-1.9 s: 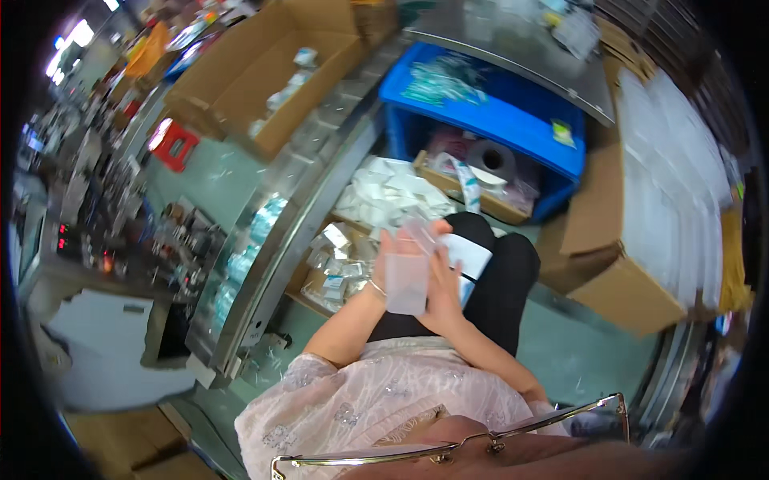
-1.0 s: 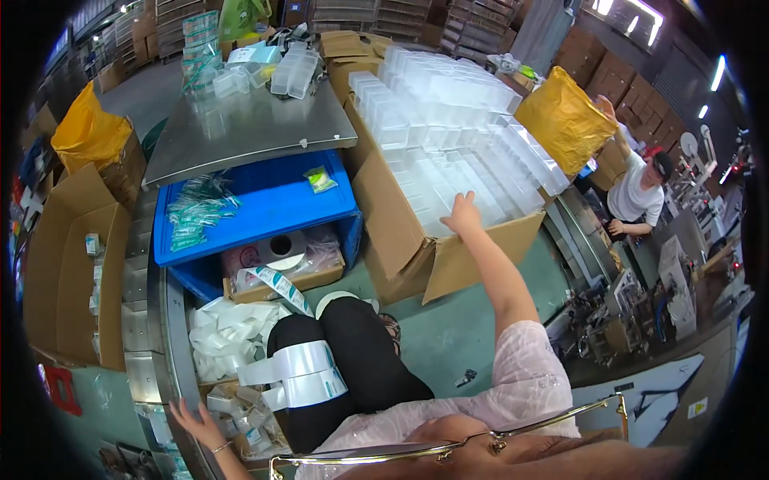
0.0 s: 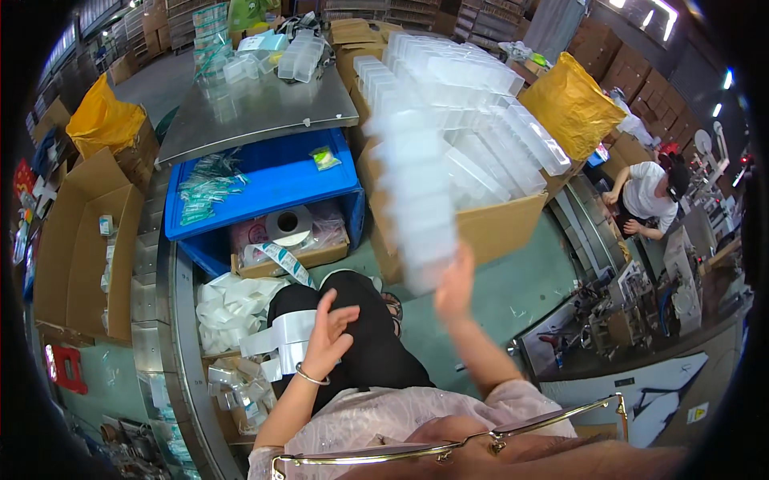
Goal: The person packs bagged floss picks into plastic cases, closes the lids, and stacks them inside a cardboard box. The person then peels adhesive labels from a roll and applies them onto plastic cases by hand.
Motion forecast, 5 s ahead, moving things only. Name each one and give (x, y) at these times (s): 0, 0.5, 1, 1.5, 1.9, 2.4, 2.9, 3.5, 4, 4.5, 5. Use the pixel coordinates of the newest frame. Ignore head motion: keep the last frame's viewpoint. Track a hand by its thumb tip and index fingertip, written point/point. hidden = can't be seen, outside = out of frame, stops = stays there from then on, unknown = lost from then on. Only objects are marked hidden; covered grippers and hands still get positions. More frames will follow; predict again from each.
row of clear plastic cases: (415, 192) (243, 331) (242, 328) (235, 317) (275, 287) (277, 284) (269, 281) (242, 298) stops
white and teal front label: hidden hidden (315, 355) (369, 375) (318, 333) (315, 336) (312, 331) (267, 337) (268, 336) stops
white and teal barcode label: hidden hidden hidden hidden hidden hidden hidden (311, 321) (310, 321) (311, 320) (342, 319)
left hand: (356, 338)/(342, 299) (240, 355)/(261, 330) (237, 353)/(260, 332) (239, 341)/(254, 324) (272, 311)/(276, 305) (279, 312)/(282, 306) (267, 312)/(281, 298) (235, 318)/(261, 304) stops
right hand: (455, 265)/(460, 243) (334, 344)/(321, 341) (313, 344)/(303, 344) (380, 364)/(380, 362) (318, 330)/(323, 318) (310, 340)/(317, 320) (346, 313)/(343, 301) (312, 310)/(299, 308) (326, 317)/(318, 311) (345, 313)/(336, 304) (363, 312)/(359, 309)

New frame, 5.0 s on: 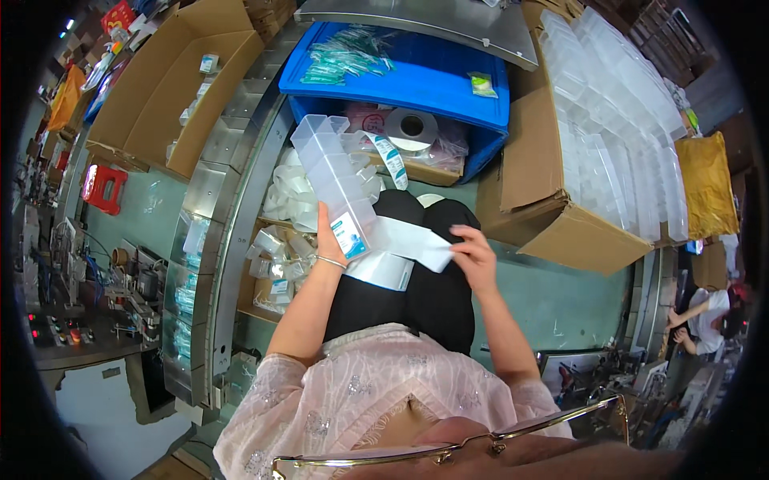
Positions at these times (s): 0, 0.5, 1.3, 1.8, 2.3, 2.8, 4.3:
row of clear plastic cases: (335, 185) (325, 189) (334, 196) (315, 193) (324, 191) (252, 213) (332, 193)
clear plastic flip-lid case: hidden hidden hidden hidden (384, 262) hidden (258, 302)
white and teal front label: (347, 235) hidden hidden hidden (368, 272) hidden hidden
white and teal barcode label: (430, 251) (402, 270) (371, 277) (359, 260) hidden hidden hidden
left hand: (319, 202)/(355, 199) (329, 212)/(363, 199) (340, 216)/(372, 200) (338, 217)/(347, 186) (317, 222)/(331, 200) (262, 251)/(287, 216) (332, 219)/(335, 207)
right hand: (452, 255)/(451, 250) (416, 248)/(422, 241) (370, 266)/(383, 252) (349, 311)/(368, 248) (378, 288)/(397, 236) (382, 277)/(368, 254) (442, 285)/(450, 275)

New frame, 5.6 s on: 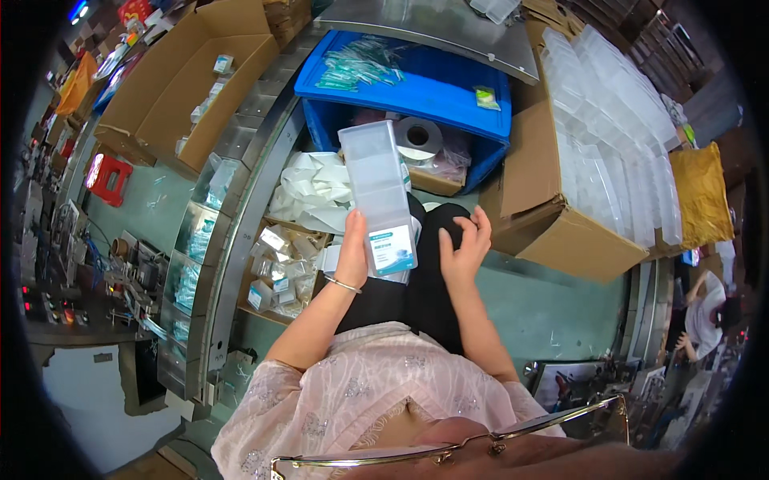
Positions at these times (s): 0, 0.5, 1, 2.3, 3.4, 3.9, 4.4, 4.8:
row of clear plastic cases: (379, 196) (341, 191) (339, 185) (345, 205) (311, 197) (329, 207) (206, 182) (351, 235)
clear plastic flip-lid case: hidden hidden hidden hidden hidden (361, 255) (372, 241) (286, 296)
white and teal front label: (392, 250) (342, 228) (329, 225) hidden hidden (355, 263) (369, 256) hidden
white and teal barcode label: hidden (393, 236) (389, 238) (380, 270) (353, 247) hidden hidden hidden
left hand: (363, 216)/(370, 207) (322, 203)/(359, 196) (319, 199)/(346, 193) (351, 219)/(387, 208) (335, 217)/(356, 190) (327, 227)/(326, 209) (208, 204)/(225, 182) (327, 246)/(354, 235)
right hand: (438, 232)/(452, 222) (403, 226)/(392, 217) (389, 229)/(392, 225) (383, 262)/(394, 246) (346, 309)/(375, 239) (368, 277)/(385, 239) (382, 274)/(395, 228) (409, 259)/(398, 253)

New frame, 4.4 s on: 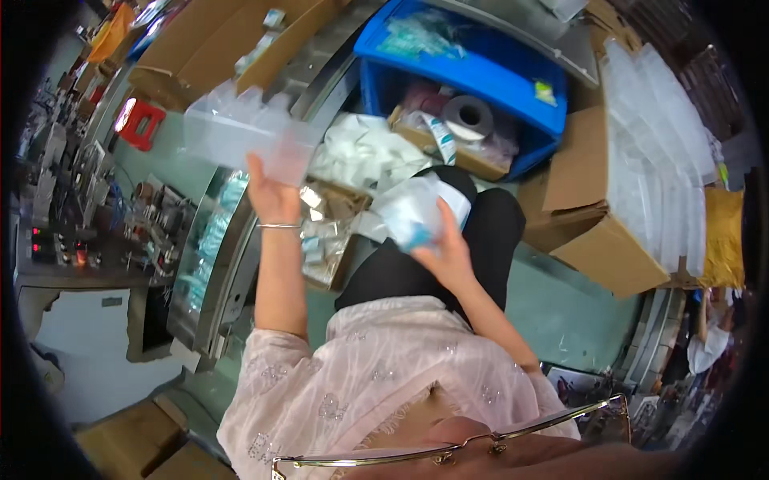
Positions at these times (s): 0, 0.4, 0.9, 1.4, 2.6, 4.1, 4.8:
row of clear plastic cases: (250, 134) (393, 208) (361, 195) (369, 200) (439, 195) (365, 167) (373, 166)
clear plastic flip-lid case: (411, 216) (315, 260) stops
white and teal front label: hidden hidden hidden (422, 244) (448, 237) (364, 197) (370, 202)
white and teal barcode label: hidden hidden hidden hidden hidden (421, 219) (477, 252)
left hand: (250, 157)/(269, 137) (369, 214)/(395, 208) (347, 206)/(373, 195) (352, 201)/(379, 193) (420, 198)/(422, 192) (345, 172)/(378, 164) (349, 170)/(382, 164)
right hand: (423, 250)/(442, 205) (448, 239)/(438, 231) (424, 235)/(415, 223) (434, 240)/(427, 232) (443, 231)/(464, 223) (425, 206)/(410, 194) (499, 260)/(501, 255)

